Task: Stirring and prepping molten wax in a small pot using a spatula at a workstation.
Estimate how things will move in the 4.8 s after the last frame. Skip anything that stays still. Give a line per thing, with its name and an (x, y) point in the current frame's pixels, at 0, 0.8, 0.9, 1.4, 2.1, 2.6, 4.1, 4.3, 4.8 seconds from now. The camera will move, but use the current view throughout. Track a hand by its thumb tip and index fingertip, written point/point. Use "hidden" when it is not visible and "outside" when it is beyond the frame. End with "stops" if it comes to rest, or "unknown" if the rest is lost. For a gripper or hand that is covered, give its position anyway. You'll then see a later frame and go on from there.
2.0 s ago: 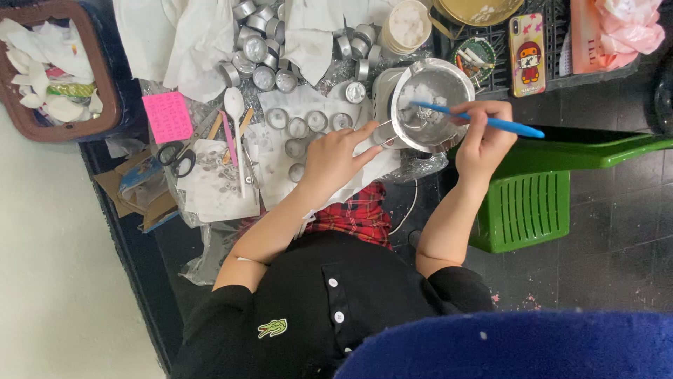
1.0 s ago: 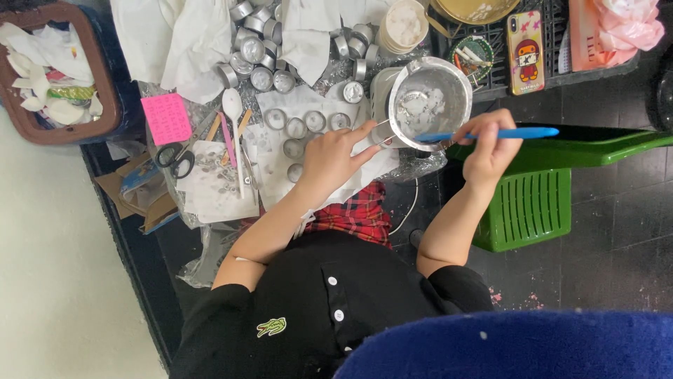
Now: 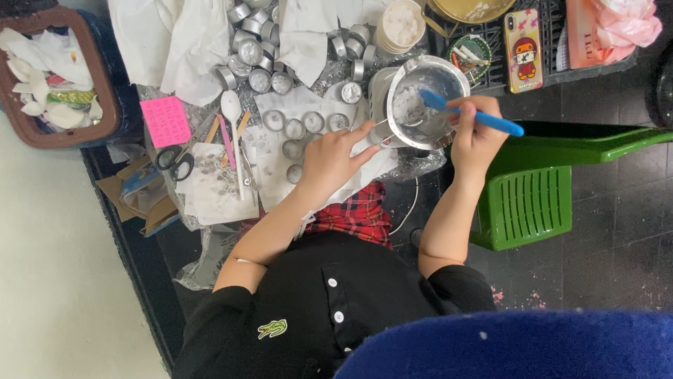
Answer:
blue spatula: (470, 114) (474, 125) (469, 118) (477, 137) (456, 125) (502, 135) (470, 93) (457, 92) (473, 104)
right hand: (467, 101)/(462, 105) (476, 107)/(465, 122) (469, 101)/(460, 117) (480, 120)/(469, 135) (455, 109)/(451, 121) (522, 126)/(514, 126) (470, 79)/(475, 84) (455, 80)/(462, 84) (472, 91)/(476, 96)

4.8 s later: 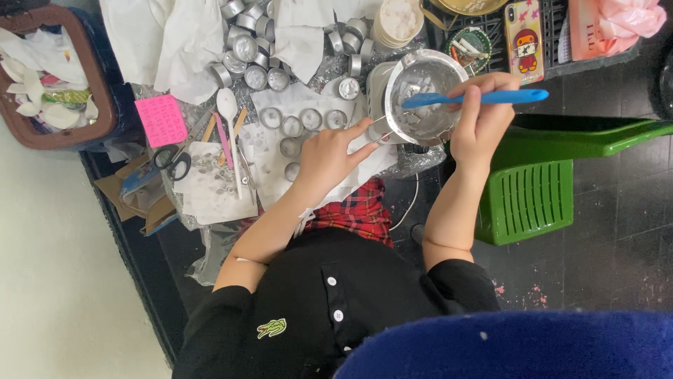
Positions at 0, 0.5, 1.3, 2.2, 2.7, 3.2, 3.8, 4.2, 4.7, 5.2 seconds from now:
blue spatula: (474, 98) (466, 103) (457, 85) (468, 103) (488, 101) (465, 115) (484, 111) (488, 101) (494, 124) (476, 108)
right hand: (474, 85)/(478, 89) (466, 86)/(468, 90) (453, 71)/(456, 75) (467, 91)/(465, 100) (490, 88)/(487, 93) (469, 103)/(466, 107) (490, 101)/(483, 104) (495, 86)/(486, 91) (501, 115)/(495, 114) (474, 101)/(486, 86)

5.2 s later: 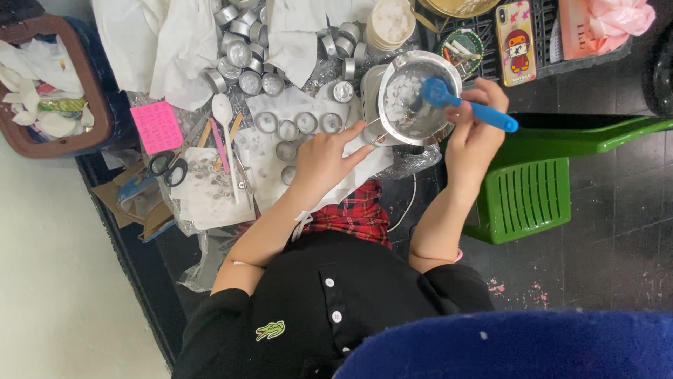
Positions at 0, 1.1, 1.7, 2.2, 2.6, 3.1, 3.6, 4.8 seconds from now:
blue spatula: (469, 107) (472, 107) (475, 113) (462, 90) (466, 104) (449, 90) (461, 97) (442, 96)
left hand: (371, 149)/(364, 123) (373, 150)/(363, 125) (370, 155)/(364, 126) (354, 163)/(363, 124) (356, 158)/(358, 121) (368, 152)/(362, 116) (363, 144)/(360, 115) (365, 148)/(362, 120)
right hand: (467, 100)/(479, 86) (469, 88)/(465, 101) (464, 105)/(470, 108) (453, 83)/(456, 86) (457, 102)/(459, 97) (443, 90)/(439, 89) (466, 93)/(455, 95) (436, 87)/(433, 92)

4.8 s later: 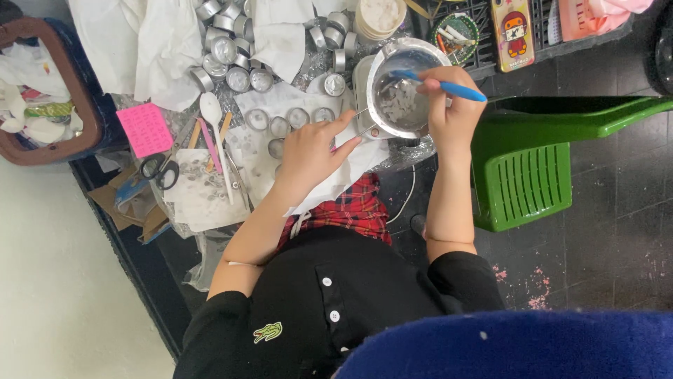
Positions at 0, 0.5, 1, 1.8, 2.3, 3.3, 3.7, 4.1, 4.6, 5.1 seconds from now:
blue spatula: (436, 84) (447, 89) (442, 87) (456, 59) (449, 59) (459, 87) (471, 102) (437, 102) (463, 98) (456, 110)
right hand: (429, 76)/(427, 80) (441, 78)/(438, 83) (438, 71)/(436, 79) (447, 47)/(448, 55) (439, 51)/(438, 58) (455, 73)/(445, 85) (463, 96)/(475, 93) (439, 103)/(448, 102) (475, 89)/(476, 90) (464, 93)/(462, 101)

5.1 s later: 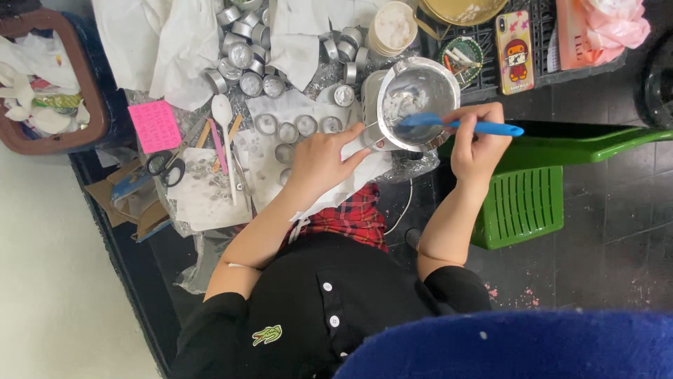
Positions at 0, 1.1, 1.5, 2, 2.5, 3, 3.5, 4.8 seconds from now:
blue spatula: (462, 125) (437, 106) (455, 95) (449, 93) (464, 99) (468, 92) (448, 113) (473, 102)
right hand: (470, 110)/(467, 117) (441, 89)/(439, 98) (463, 74)/(457, 82) (452, 72)/(453, 83) (471, 80)/(468, 88) (471, 74)/(469, 80) (447, 99)/(448, 105) (479, 81)/(470, 91)

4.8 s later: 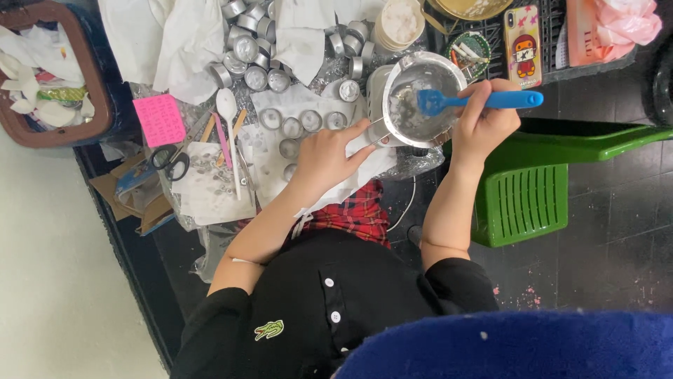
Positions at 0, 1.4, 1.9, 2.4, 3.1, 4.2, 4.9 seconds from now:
blue spatula: (480, 101) (464, 113) (471, 98) (476, 110) (465, 101) (457, 98) (472, 86)
right hand: (486, 79)/(476, 90) (461, 106)/(462, 106) (470, 83)/(469, 93) (478, 86)/(478, 99) (460, 82)/(460, 93) (450, 78)/(450, 93) (468, 65)/(466, 76)

